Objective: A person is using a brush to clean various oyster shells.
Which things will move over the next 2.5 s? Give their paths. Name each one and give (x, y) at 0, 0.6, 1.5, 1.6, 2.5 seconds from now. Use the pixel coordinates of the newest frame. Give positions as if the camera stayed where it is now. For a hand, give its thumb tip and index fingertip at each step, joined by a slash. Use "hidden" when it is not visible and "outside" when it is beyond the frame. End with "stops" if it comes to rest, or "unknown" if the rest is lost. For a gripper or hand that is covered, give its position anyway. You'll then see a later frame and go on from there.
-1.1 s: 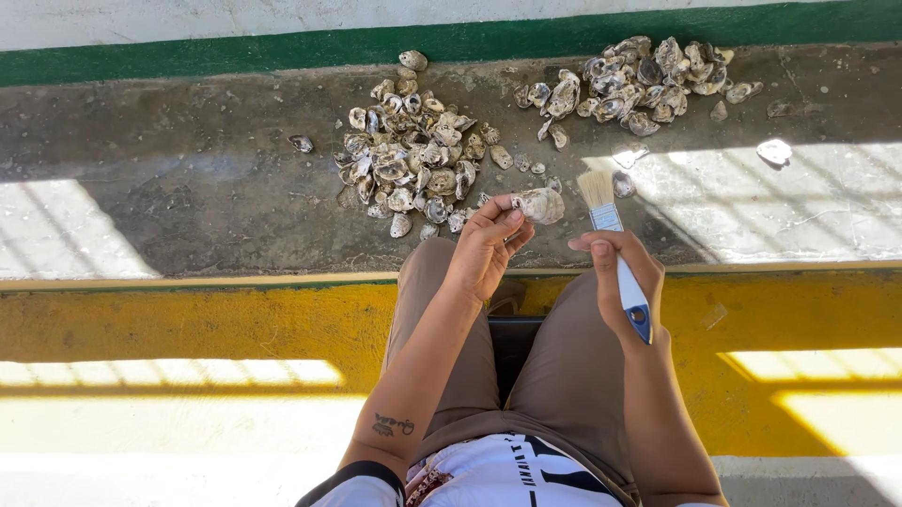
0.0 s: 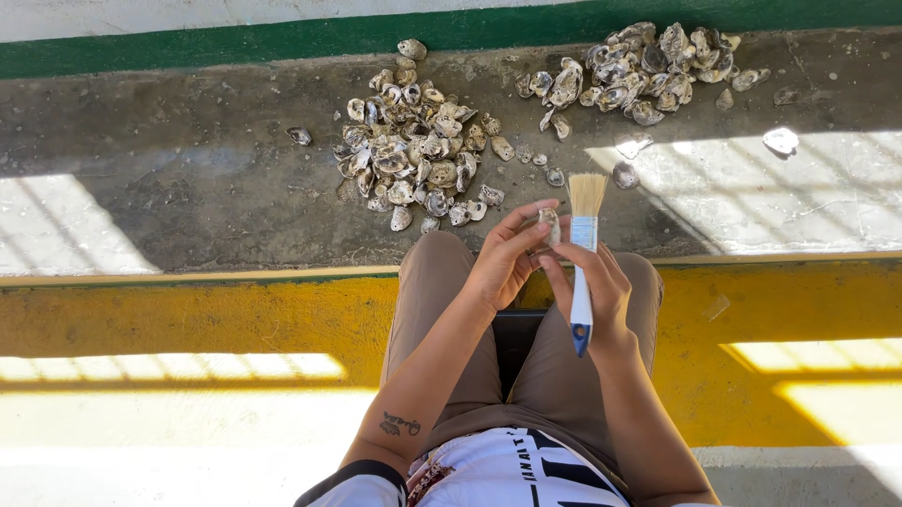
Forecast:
paintbrush with white and blue handle: (584, 262) (582, 279) (572, 281) (573, 278) (607, 229)
oyster shell: (550, 227) (531, 214) (525, 233) (526, 234) (435, 215)
left hand: (541, 227)/(550, 202) (511, 213)/(538, 188) (506, 222)/(531, 203) (508, 223)/(534, 205) (426, 209)/(423, 208)
right hand: (547, 256)/(561, 243) (562, 266)/(550, 269) (543, 276)/(543, 269) (546, 270)/(548, 261) (588, 231)/(603, 213)

